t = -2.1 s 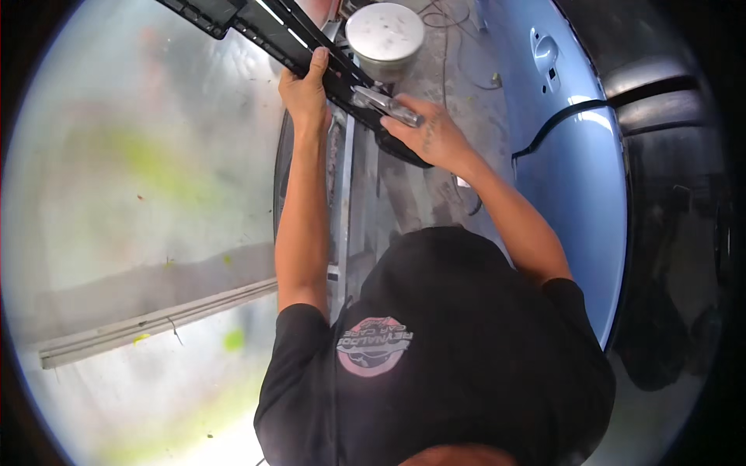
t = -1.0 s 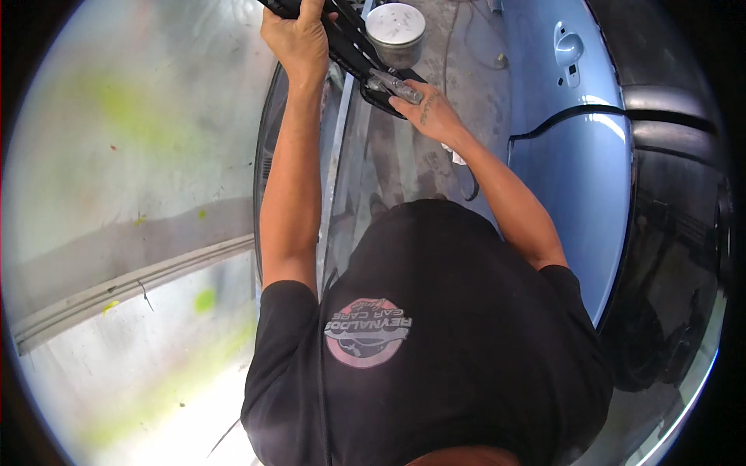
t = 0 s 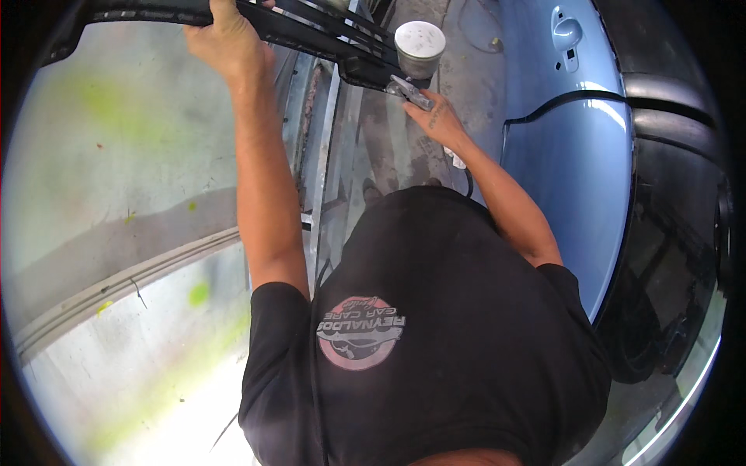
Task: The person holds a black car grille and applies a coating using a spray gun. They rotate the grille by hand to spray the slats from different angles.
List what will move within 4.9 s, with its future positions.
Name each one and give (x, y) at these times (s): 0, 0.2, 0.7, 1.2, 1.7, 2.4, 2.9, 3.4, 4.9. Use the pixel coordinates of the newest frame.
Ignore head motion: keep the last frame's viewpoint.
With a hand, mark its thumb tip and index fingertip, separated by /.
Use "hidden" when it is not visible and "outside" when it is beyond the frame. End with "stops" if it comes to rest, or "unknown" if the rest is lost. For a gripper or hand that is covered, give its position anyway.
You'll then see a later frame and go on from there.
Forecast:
black slatted car grille: (274, 21) (251, 24) (236, 32) (232, 20) (241, 17) (267, 14) (274, 15) (286, 18) (339, 46)
metal spray gun with cup: (415, 72) (417, 77) (429, 86) (405, 65) (383, 56) (381, 51) (377, 40) (366, 18) outside
left hand: outside outside (181, 9)/(187, 7) (217, 19)/(230, 18) (249, 28)/(261, 28) (298, 43)/(299, 40) (315, 48)/(317, 49) (300, 59)/(318, 51) (334, 53)/(337, 61)
right hand: (407, 105)/(418, 94) (411, 108)/(419, 99) (421, 115)/(434, 103) (400, 102)/(408, 92) (382, 95)/(387, 88) (377, 97)/(384, 85) (377, 89)/(381, 79) (364, 70)/(371, 61) (379, 27)/(389, 10)

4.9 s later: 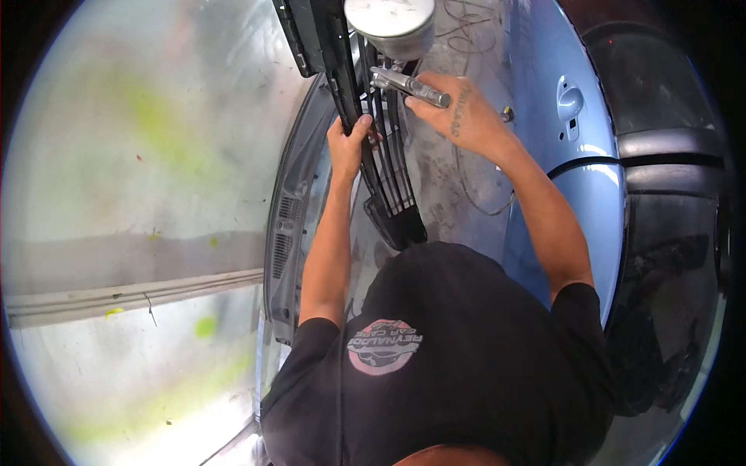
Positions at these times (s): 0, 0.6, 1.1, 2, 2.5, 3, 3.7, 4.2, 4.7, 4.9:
black slatted car grille: (371, 111) (381, 94) (385, 87) (383, 100) (383, 108) (378, 108) (377, 110) (375, 107) stops
metal spray gun with cup: (394, 52) (440, 17) outside (424, 10) (420, 21) (411, 36) (412, 43) (409, 52) stops
left hand: (366, 117)/(366, 124) (378, 116)/(377, 124) (383, 112)/(383, 122) (384, 110)/(385, 119) (377, 96)/(378, 109) (371, 88)/(373, 103) (371, 73)/(373, 90) (367, 67)/(371, 85) (362, 52)/(370, 70) (361, 45)/(370, 60)
right hand: (413, 102)/(420, 85) (439, 70)/(447, 55) (451, 47)/(457, 36) (451, 42)/(442, 18) (437, 51)/(434, 30) (433, 64)/(427, 44) (432, 73)/(428, 55) (432, 81)/(427, 63) (434, 88)/(429, 71) (435, 89)/(429, 71)

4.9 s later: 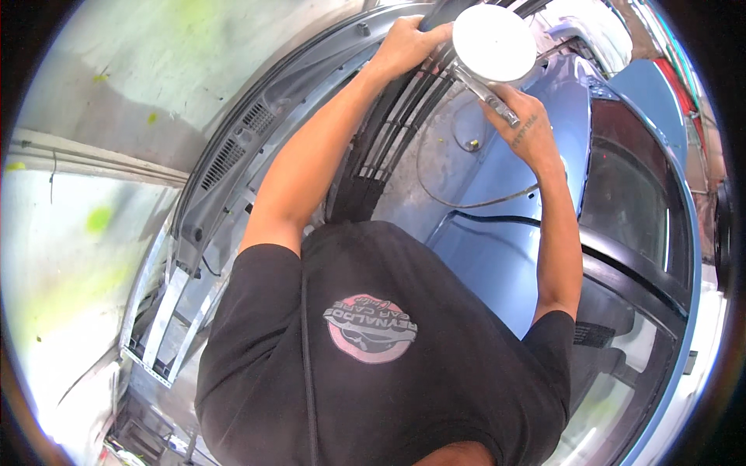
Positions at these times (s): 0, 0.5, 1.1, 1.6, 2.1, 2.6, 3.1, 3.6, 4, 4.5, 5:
black slatted car grille: (420, 79) (418, 84) (415, 85) (414, 88) (410, 87) (411, 84) (406, 90) (393, 107) (418, 72) (416, 83) (411, 94)
metal spray gun with cup: (487, 68) (490, 72) (476, 80) (468, 90) (460, 94) (463, 96) (450, 104) (429, 119) (416, 134) (407, 145) (390, 154)
left hand: (456, 30)/(443, 44) (468, 24)/(450, 35) (475, 11)/(458, 23) (480, 5)/(463, 17) outside/(463, 8) outside/(468, 0) outside outside outside outside outside
right hand: (486, 105)/(490, 89) (487, 109)/(491, 93) (479, 113)/(481, 99) (475, 125)/(475, 106) (469, 131)/(469, 113) (468, 134)/(468, 114) (460, 139)/(459, 120) (448, 152)/(446, 132) (438, 166)/(436, 146) (430, 176)/(426, 156) (420, 184)/(416, 166)

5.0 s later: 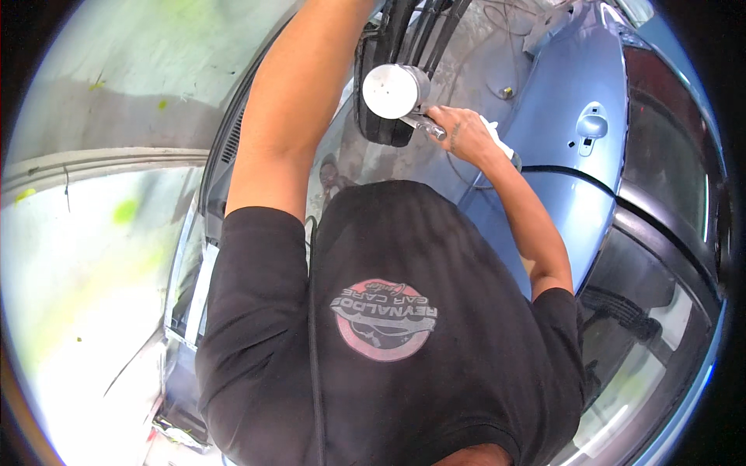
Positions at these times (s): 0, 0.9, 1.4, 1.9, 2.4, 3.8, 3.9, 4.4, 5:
black slatted car grille: (408, 41) (411, 49) (407, 53) (404, 50) (402, 48) (419, 52) (421, 58) (411, 54) (413, 48)
metal spray gun with cup: (404, 105) (403, 113) (397, 122) (393, 130) (399, 127) (435, 53) (439, 48) (427, 75) (419, 88)
right hand: (439, 133)/(434, 115) (432, 140)/(431, 126) (424, 147)/(426, 133) (426, 155)/(420, 142) (419, 157)/(421, 144) (436, 92)/(443, 82) (440, 88)/(446, 79) (431, 113)/(436, 104) (423, 123)/(428, 115)

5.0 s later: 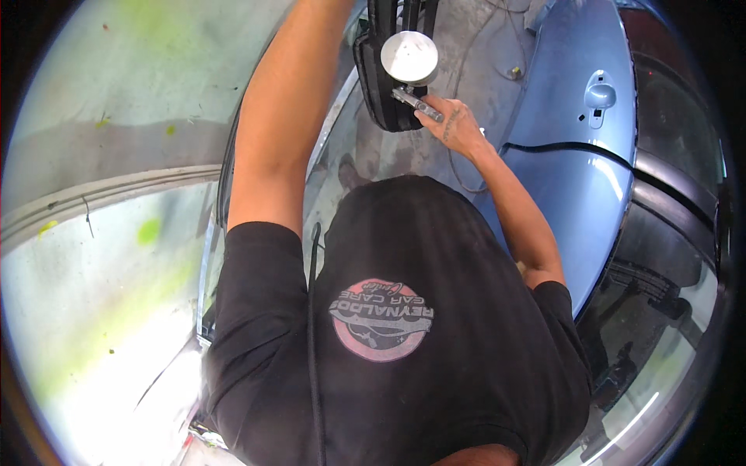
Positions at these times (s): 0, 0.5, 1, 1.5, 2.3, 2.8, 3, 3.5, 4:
black slatted car grille: (387, 41) (390, 53) (353, 26) (318, 5) outside (308, 3) (312, 5) (297, 24) (291, 25)
metal spray gun with cup: (410, 79) (412, 98) (421, 121) (445, 73) (414, 43) (402, 85) (403, 93) (400, 103) (400, 99)
right hand: (420, 114)/(425, 106) (420, 131)/(424, 121) (422, 151)/(427, 138) (440, 109)/(443, 101) (420, 89)/(425, 71) (414, 125)/(416, 111) (416, 131)/(416, 117) stops

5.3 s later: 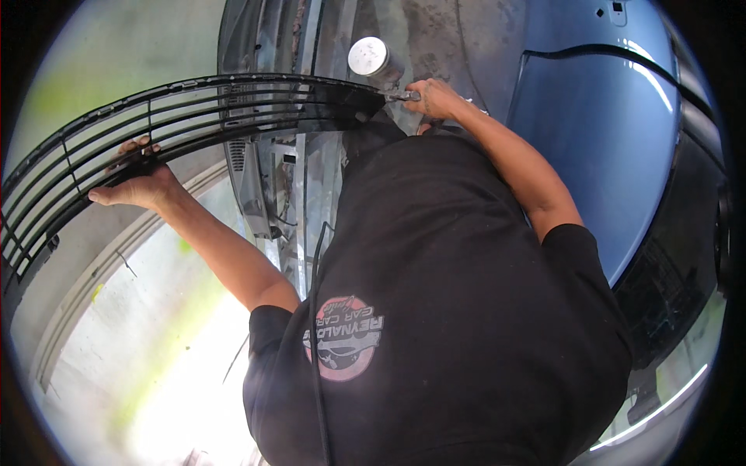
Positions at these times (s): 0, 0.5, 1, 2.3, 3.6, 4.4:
black slatted car grille: (163, 122) (164, 124) (177, 134) (175, 131) (137, 137) (121, 142)
metal spray gun with cup: (382, 75) (386, 72) (402, 51) (379, 64) (297, 84) (199, 89)
left hand: (90, 203)/(112, 145) (91, 208)/(111, 155) (94, 215)/(119, 177) (103, 195)/(119, 178) (117, 174)/(147, 132) (121, 175)/(147, 123)
right hand: (407, 105)/(408, 90) (408, 103)/(408, 89) (413, 85)/(417, 70) (410, 99)/(407, 86) (349, 113)/(356, 97) (261, 133)/(263, 104)

